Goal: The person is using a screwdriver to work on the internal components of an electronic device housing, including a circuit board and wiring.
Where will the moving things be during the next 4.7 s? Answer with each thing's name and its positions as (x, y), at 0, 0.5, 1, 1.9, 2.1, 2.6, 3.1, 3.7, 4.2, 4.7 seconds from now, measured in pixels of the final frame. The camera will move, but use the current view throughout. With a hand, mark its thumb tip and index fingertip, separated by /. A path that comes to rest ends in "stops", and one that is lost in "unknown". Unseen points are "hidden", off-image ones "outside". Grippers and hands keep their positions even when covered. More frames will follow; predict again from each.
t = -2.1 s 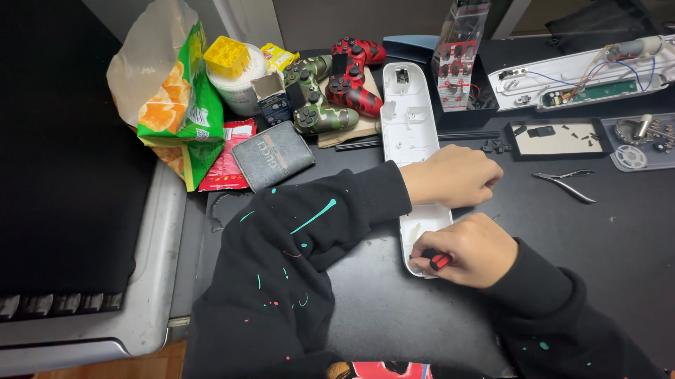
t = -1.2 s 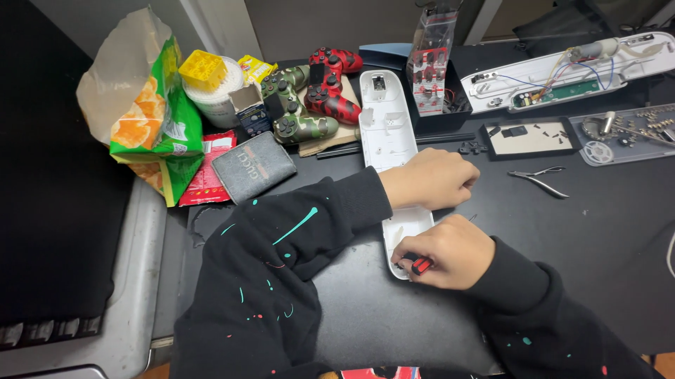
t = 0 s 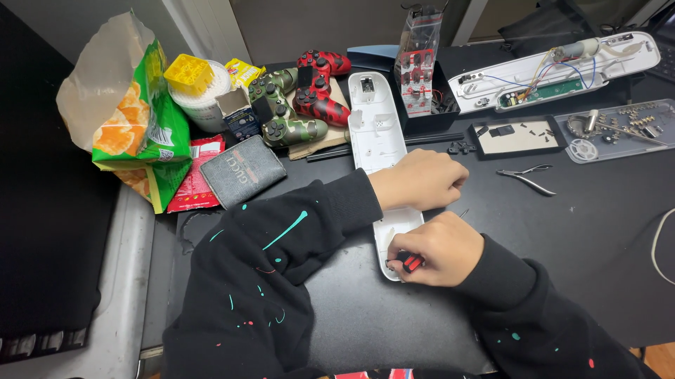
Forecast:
red and black screwdriver: (412, 262) (412, 263) (412, 264) (412, 264) (411, 264) (412, 264) (411, 265) (422, 251) (503, 166) (506, 165)
right hand: (394, 262)/(398, 259) (394, 261)/(397, 259) (396, 261)/(397, 258) (397, 261)/(397, 258) (397, 261)/(397, 258) (397, 262)/(397, 259) (397, 263)/(397, 258) (403, 256)/(407, 248) (480, 161)/(484, 170) (483, 165)/(485, 163)

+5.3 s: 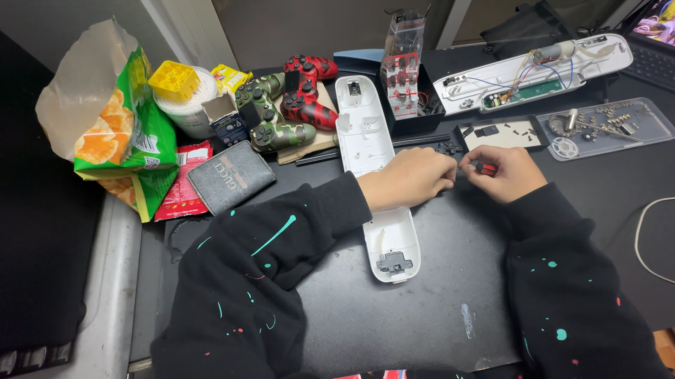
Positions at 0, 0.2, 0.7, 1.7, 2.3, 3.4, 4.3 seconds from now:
left hand: (447, 182)/(448, 182) (450, 182)/(446, 181) (446, 187)/(446, 183) (443, 180)/(445, 176) (444, 172)/(447, 173) (446, 177)/(453, 164) (440, 178)/(452, 172)
right hand: (466, 167)/(464, 165) (466, 169)/(463, 165) (464, 174)/(461, 166) (462, 173)/(460, 177) (474, 172)/(467, 168) (458, 175)/(457, 174) (481, 166)/(470, 161)

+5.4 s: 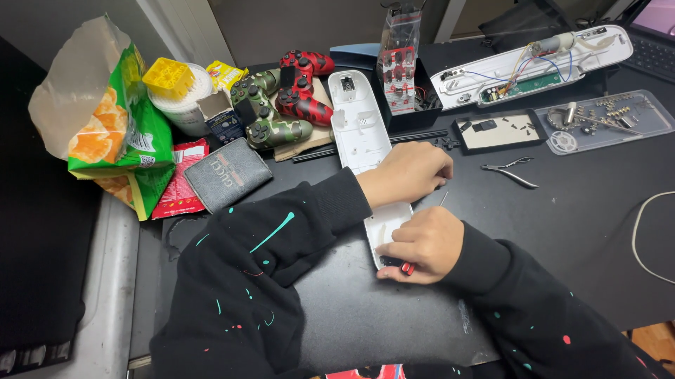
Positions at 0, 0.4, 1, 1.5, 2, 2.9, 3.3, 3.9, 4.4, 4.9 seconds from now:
red and black screwdriver: (407, 267) (405, 270) (407, 269) (406, 270) (410, 267) (477, 159) (484, 164) (474, 168) (476, 166) (470, 161)
left hand: (440, 180)/(445, 177) (442, 178)/(445, 177) (443, 178)/(442, 180) (443, 178)/(442, 178) (444, 179)/(443, 179) (452, 167)/(443, 171) (449, 168)/(441, 173) (445, 164)/(444, 167) (442, 164)/(445, 165) (443, 170)/(443, 171)
right hand: (380, 267)/(383, 253) (380, 269)/(383, 258) (381, 262)/(384, 258) (382, 261)/(388, 258) (386, 257)/(393, 261) (464, 150)/(465, 159) (465, 167)/(463, 158) (459, 167)/(454, 157) (461, 168)/(461, 159) (462, 161)/(461, 150)

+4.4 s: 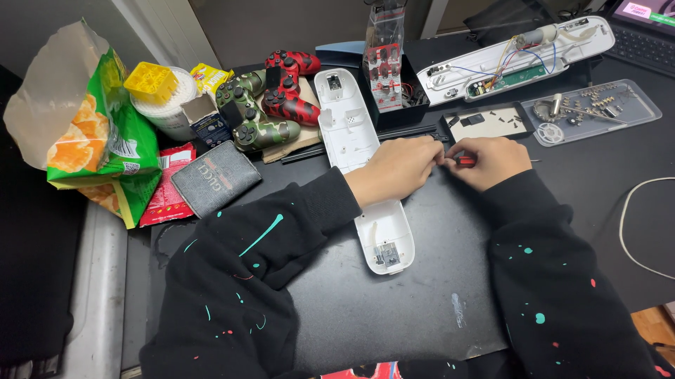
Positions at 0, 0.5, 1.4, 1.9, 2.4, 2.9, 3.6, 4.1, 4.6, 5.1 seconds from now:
left hand: (431, 160)/(434, 162) (432, 166)/(433, 167) (433, 161)/(431, 161) (433, 161)/(433, 161) (435, 163)/(436, 160) (435, 160)/(434, 160) (432, 158)/(436, 148) stops

